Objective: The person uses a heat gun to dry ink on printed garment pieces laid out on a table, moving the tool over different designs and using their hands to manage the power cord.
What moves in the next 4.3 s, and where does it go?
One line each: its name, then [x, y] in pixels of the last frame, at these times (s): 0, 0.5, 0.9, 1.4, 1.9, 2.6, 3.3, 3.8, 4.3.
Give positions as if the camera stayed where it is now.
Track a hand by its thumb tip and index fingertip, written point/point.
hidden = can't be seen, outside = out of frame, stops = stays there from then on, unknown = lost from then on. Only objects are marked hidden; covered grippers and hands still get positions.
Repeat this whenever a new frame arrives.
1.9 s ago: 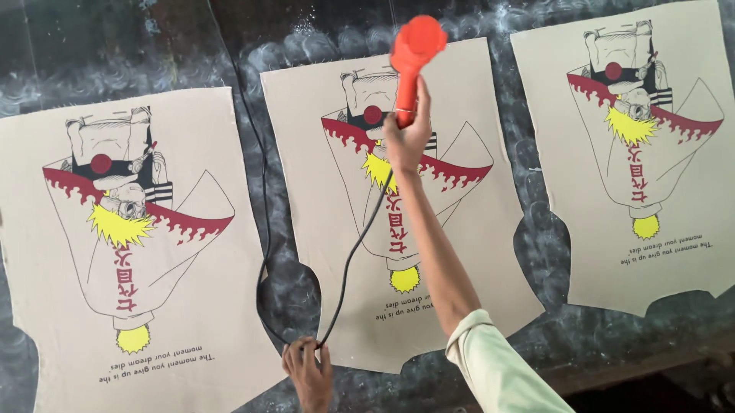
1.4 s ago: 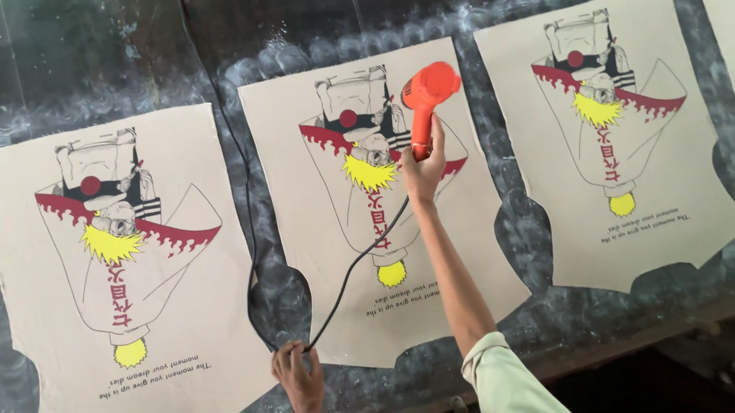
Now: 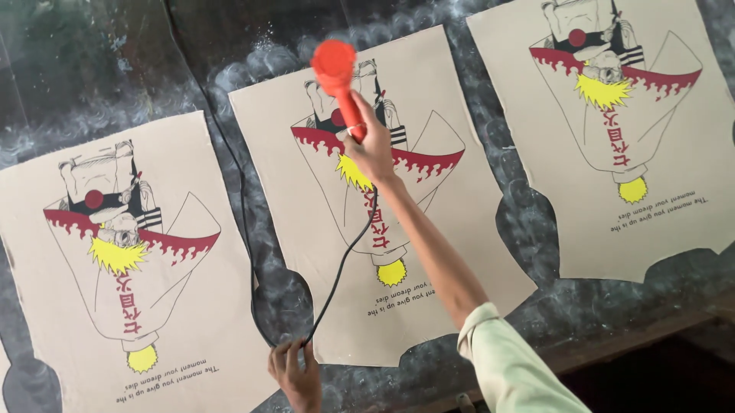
orange heat gun: [338, 78] [388, 222] [477, 246] [548, 199] [437, 219] [449, 245] [409, 274] [467, 245] [414, 239]
black power cord: [278, 349] [274, 342] [293, 323] [304, 272] [271, 263] [270, 257] [277, 264] [279, 263] [278, 270]
left hand: [308, 344]/[301, 340] [300, 343]/[297, 338] [315, 322]/[312, 318] [319, 278]/[316, 272] [281, 265]/[275, 255] [282, 262]/[274, 254] [288, 268]/[282, 259] [292, 266]/[285, 259] [288, 271]/[282, 262]
right hand: [351, 135]/[356, 90] [398, 266]/[404, 229] [476, 299]/[492, 261] [527, 249]/[555, 214] [439, 267]/[450, 230] [440, 296]/[457, 261] [416, 320]/[425, 285] [451, 291]/[472, 260] [416, 284]/[427, 251]

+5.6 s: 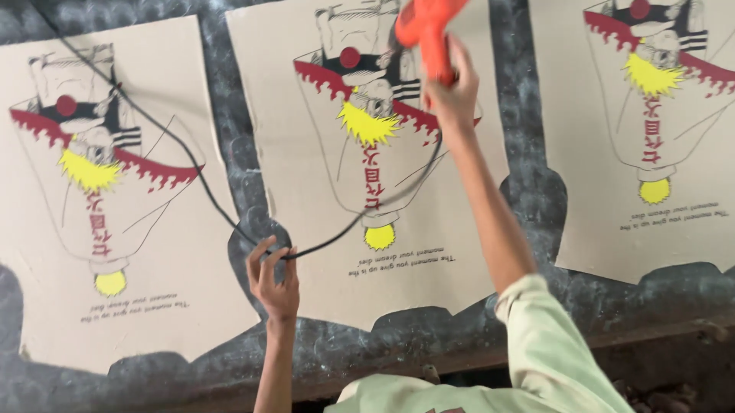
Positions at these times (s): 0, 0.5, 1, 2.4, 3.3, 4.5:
orange heat gun: [428, 25] [408, 15] hidden [391, 196] outside outside
black power cord: [258, 249] [262, 252] [264, 262] [271, 285] stops
left hand: [293, 249]/[286, 250] [296, 253]/[291, 251] [294, 257]/[282, 262] [288, 283]/[282, 277] [293, 280]/[288, 271] [299, 274]/[291, 284]
right hand: [431, 82]/[445, 37] [400, 8]/[409, 9] unknown

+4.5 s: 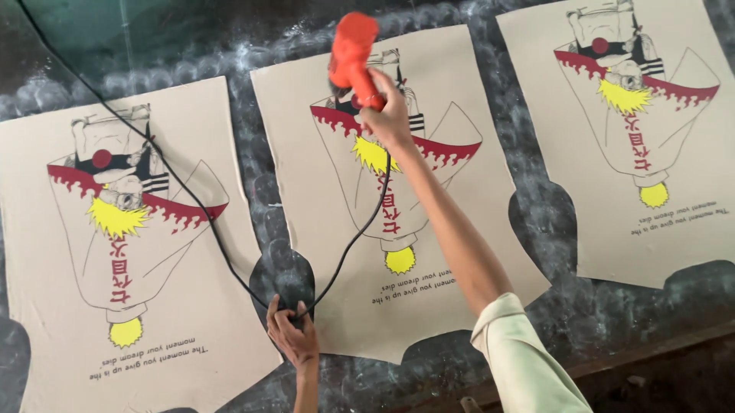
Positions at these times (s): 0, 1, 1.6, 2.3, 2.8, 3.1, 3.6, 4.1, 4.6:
orange heat gun: [353, 57] [477, 190] [450, 277] [561, 201] [472, 242] [505, 219] [461, 233] [529, 218] [457, 229]
black power cord: [273, 311] [277, 316] [269, 299] [352, 235] [340, 248] [332, 264] [330, 269] [329, 273] [323, 271]
left hand: [301, 302]/[293, 313] [289, 311]/[280, 304] [279, 291]/[269, 274] [348, 213]/[343, 219] [358, 246]/[351, 248] [359, 264]/[345, 266] [358, 276]/[344, 269] [356, 275]/[340, 272] [353, 275]/[335, 272]
right hand: [368, 111]/[373, 66] [464, 247]/[482, 212] [462, 329]/[466, 287] [543, 258]/[573, 224] [480, 298]/[491, 259] [496, 271]/[514, 236] [465, 286]/[475, 247] [507, 268]/[530, 234] [453, 280]/[467, 244]

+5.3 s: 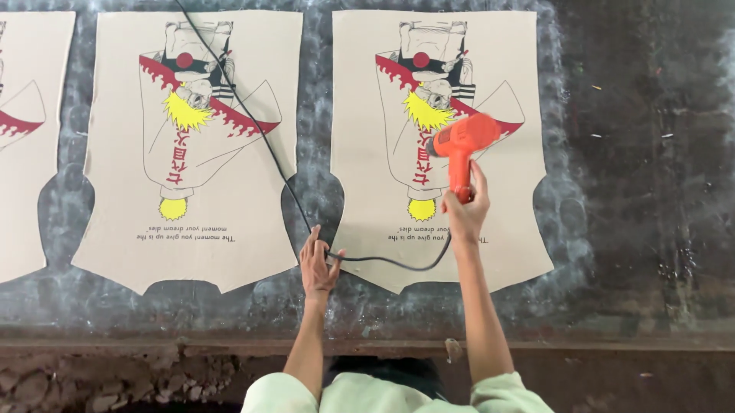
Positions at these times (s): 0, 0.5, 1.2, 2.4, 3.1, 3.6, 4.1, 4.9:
orange heat gun: [463, 145] [476, 107] outside [413, 12] outside [454, 50] [429, 19] [501, 208]
black power cord: [315, 237] [309, 235] [300, 226] [299, 229] [313, 205] [320, 185] [324, 188] [343, 205]
left hand: [342, 249]/[326, 249] [339, 247]/[321, 247] [330, 245]/[312, 224] [325, 242]/[312, 227] [334, 220]/[329, 207] [341, 201]/[342, 193] [344, 203]/[345, 197] [354, 211]/[354, 206]
right hand: [449, 193]/[470, 161] [457, 154]/[482, 120] [414, 40]/outside [408, 68]/[425, 29] [484, 43]/[509, 8] [455, 94]/[471, 61] [429, 72]/[443, 34] [492, 257]/[513, 226]

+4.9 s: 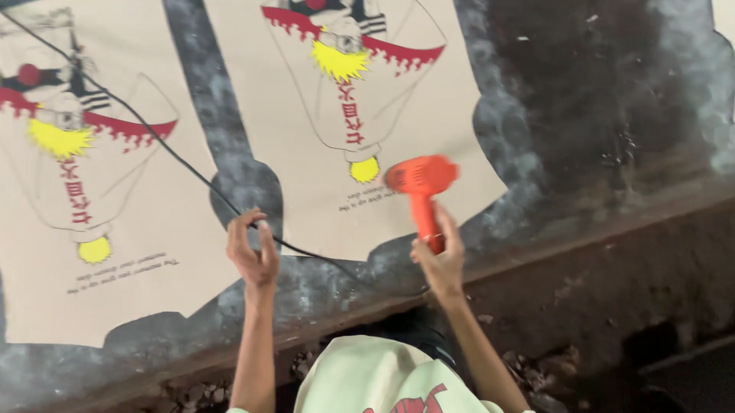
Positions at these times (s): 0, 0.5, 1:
orange heat gun: [421, 187] [454, 196] [419, 118]
right hand: [418, 242]/[435, 204] [445, 248]/[460, 209] [414, 179]/[431, 136]

